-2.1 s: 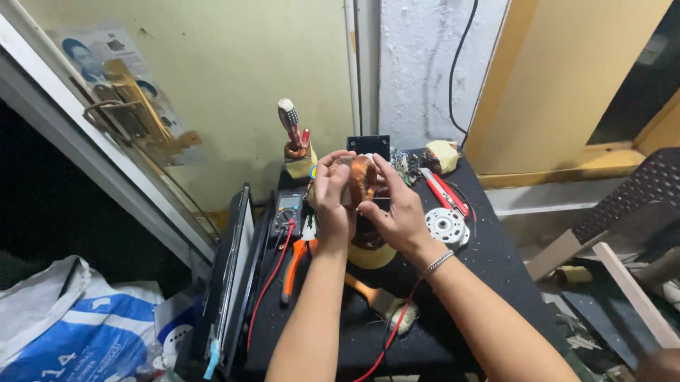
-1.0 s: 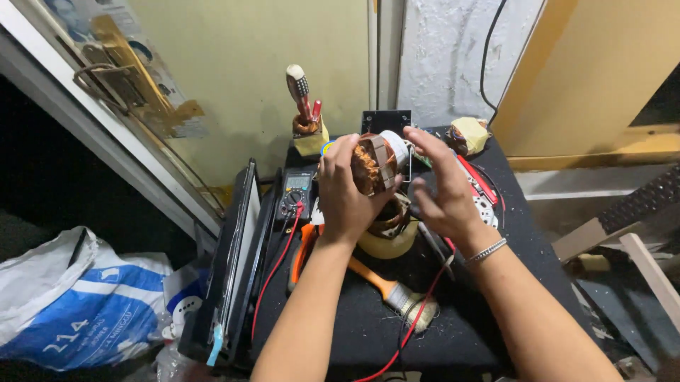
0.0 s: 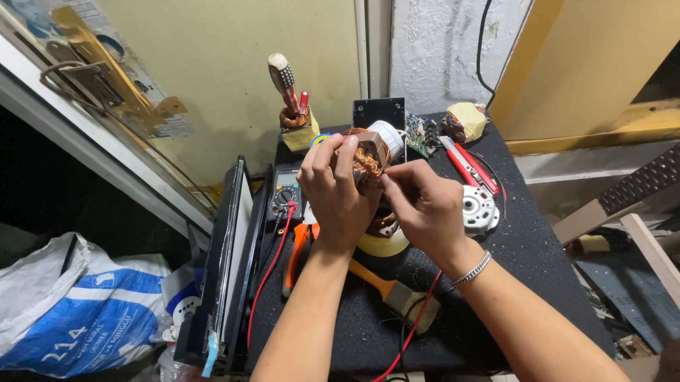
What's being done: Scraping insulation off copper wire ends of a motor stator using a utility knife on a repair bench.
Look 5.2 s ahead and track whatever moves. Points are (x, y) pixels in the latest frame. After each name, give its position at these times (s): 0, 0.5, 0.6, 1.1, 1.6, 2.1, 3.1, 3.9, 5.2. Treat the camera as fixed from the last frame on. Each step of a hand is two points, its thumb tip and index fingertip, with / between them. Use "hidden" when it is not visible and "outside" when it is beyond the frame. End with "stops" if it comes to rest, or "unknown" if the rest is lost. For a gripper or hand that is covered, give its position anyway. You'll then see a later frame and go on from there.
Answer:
bright copper-wound stator: (364, 159) (364, 161) (363, 161) (357, 159) (361, 161) (354, 156) (367, 164) (363, 167) (372, 184)
left hand: (384, 168)/(354, 138) (388, 173)/(350, 139) (388, 170)/(349, 137) (383, 173)/(344, 138) (379, 162)/(354, 140) (390, 167)/(328, 127) (400, 174)/(343, 134) (398, 177)/(334, 140) (395, 220)/(364, 152)
right hand: (387, 177)/(386, 175) (386, 176)/(384, 178) (386, 177)/(386, 179) (381, 178)/(382, 182) (389, 174)/(389, 181) (390, 181)/(377, 174) (401, 166)/(397, 159) (390, 174)/(400, 160) (389, 176)/(389, 176)

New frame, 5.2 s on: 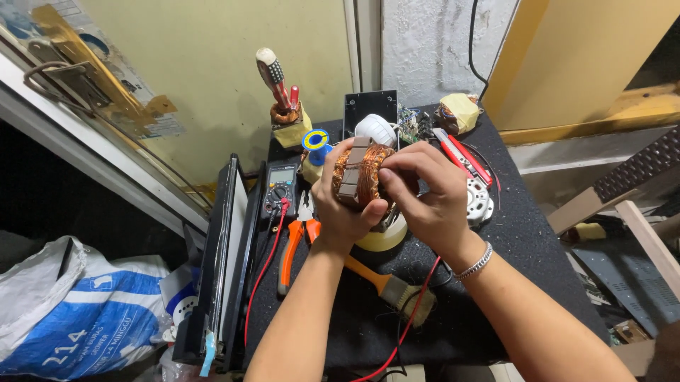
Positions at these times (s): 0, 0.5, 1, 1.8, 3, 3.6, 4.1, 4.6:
bright copper-wound stator: (363, 176) (364, 167) (373, 165) (370, 166) (317, 159) (311, 159) (338, 151) (442, 122)
left hand: (388, 212)/(355, 144) (345, 175)/(354, 152) (357, 140)/(387, 137) (347, 146)/(383, 134) (275, 130)/(304, 124) (281, 130)/(299, 150) (304, 126)/(329, 120) (307, 135)/(316, 117)
right hand: (380, 168)/(380, 168) (448, 126)/(444, 129) (390, 151)/(392, 134) (404, 143)/(401, 139) (369, 178)/(375, 183) (400, 176)/(397, 171) (355, 194)/(364, 132) (415, 137)/(460, 100)

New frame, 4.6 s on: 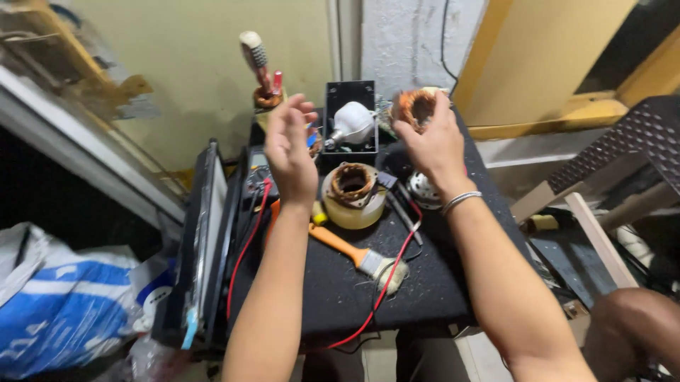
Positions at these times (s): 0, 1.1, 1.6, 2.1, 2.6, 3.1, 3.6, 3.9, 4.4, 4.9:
bright copper-wound stator: (416, 109) (408, 146) stops
orange-handled paintbrush: (361, 258) (361, 258) (361, 258) (361, 258) (361, 258) (361, 258) (388, 214) (422, 178) (406, 198) (406, 198)
gray test probe with black lead: (404, 218) (404, 218) (419, 220) (447, 167) (374, 203) (299, 239) (260, 279) (245, 276) (272, 301) (295, 224)
red test lead with probe: (388, 281) (388, 281) (382, 284) (405, 301) outside (416, 341) (411, 351) (394, 296) stops
left hand: (293, 113)/(301, 98) (257, 169)/(250, 169) (249, 291)/(245, 262) outside (350, 246)/(362, 226) (311, 234)/(303, 244) (278, 256)/(294, 258) (277, 252)/(289, 252) (293, 256)/(291, 248) (322, 190)/(313, 192)
right hand: (392, 123)/(432, 91) (384, 197)/(398, 184) (391, 188)/(391, 168) (435, 169)/(429, 134) (358, 242)/(347, 205) (374, 255)/(375, 228) (393, 236)/(409, 211) (432, 156)/(429, 144) (407, 133)/(402, 128) (399, 134)/(402, 134)

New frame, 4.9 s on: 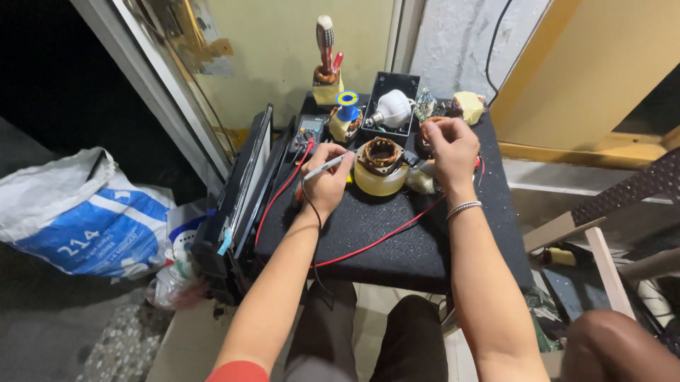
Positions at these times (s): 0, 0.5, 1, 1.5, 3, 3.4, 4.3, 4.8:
left hand: (351, 155)/(344, 154) (354, 164)/(348, 163) stops

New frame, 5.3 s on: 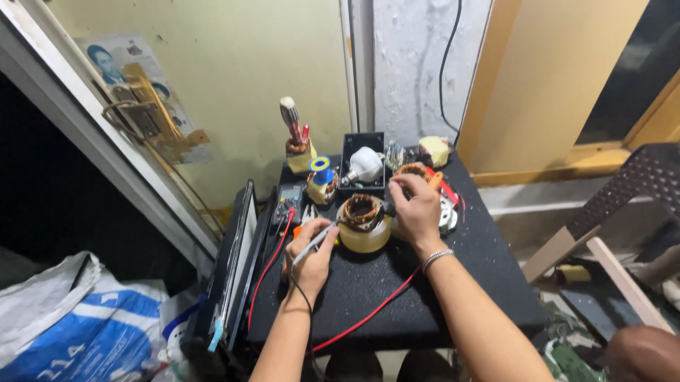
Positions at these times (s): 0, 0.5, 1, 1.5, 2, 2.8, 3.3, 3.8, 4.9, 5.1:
dark copper-wound stator with metal frame: (362, 212) (362, 212) (362, 212) (362, 212) (362, 212) (362, 212) (362, 212) (362, 212) (340, 196) (337, 202)
red utility knife: (447, 192) (447, 192) (447, 192) (447, 192) (447, 192) (447, 192) hidden hidden (452, 163) (440, 157)
gray test probe with black lead: (313, 243) (312, 243) (312, 243) (314, 244) (314, 241) (315, 240) (330, 254) (359, 276) stops
left hand: (335, 229)/(331, 225) (335, 228)/(330, 224) (335, 228)/(329, 224) (335, 229)/(330, 225) (336, 227)/(331, 222) (335, 226)/(330, 221) (335, 232)/(334, 220) (351, 228)/(338, 211) (365, 202)/(332, 179) (360, 208)/(319, 178)
right hand: (391, 184)/(391, 180) (392, 181)/(391, 179) (386, 185)/(385, 181) (391, 181)/(389, 180) (383, 183)/(384, 184) (389, 177)/(389, 181) (414, 179)/(405, 172) (421, 177)/(420, 165) (451, 176)/(465, 168) (442, 172)/(455, 164)

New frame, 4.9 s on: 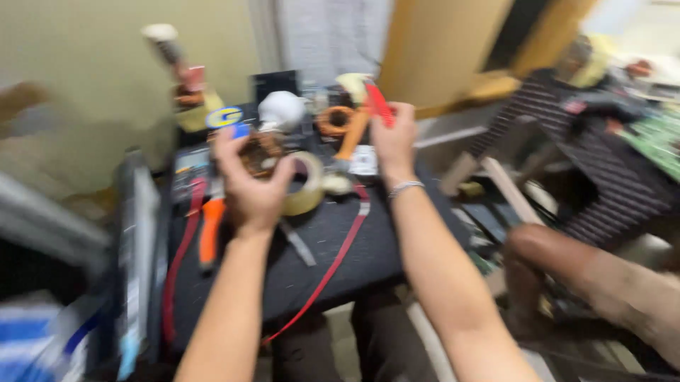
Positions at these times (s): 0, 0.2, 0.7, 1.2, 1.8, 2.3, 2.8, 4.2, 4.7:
dark copper-wound stator with metal frame: (258, 156) (255, 164) (259, 160) (261, 161) (265, 157) (271, 157) stops
red utility knife: (377, 102) (361, 96) (336, 112) (355, 112) (370, 133) (353, 141) stops
left hand: (290, 159)/(244, 135) (285, 166)/(227, 137) (285, 160)/(234, 133) (283, 162)/(231, 135) (293, 163)/(235, 132) (295, 169)/(233, 127) stops
right hand: (377, 117)/(389, 106) (367, 113)/(379, 102) (336, 125)/(335, 98) (349, 119)/(350, 98) (332, 117)/(342, 111) (311, 141)/(304, 127) stops

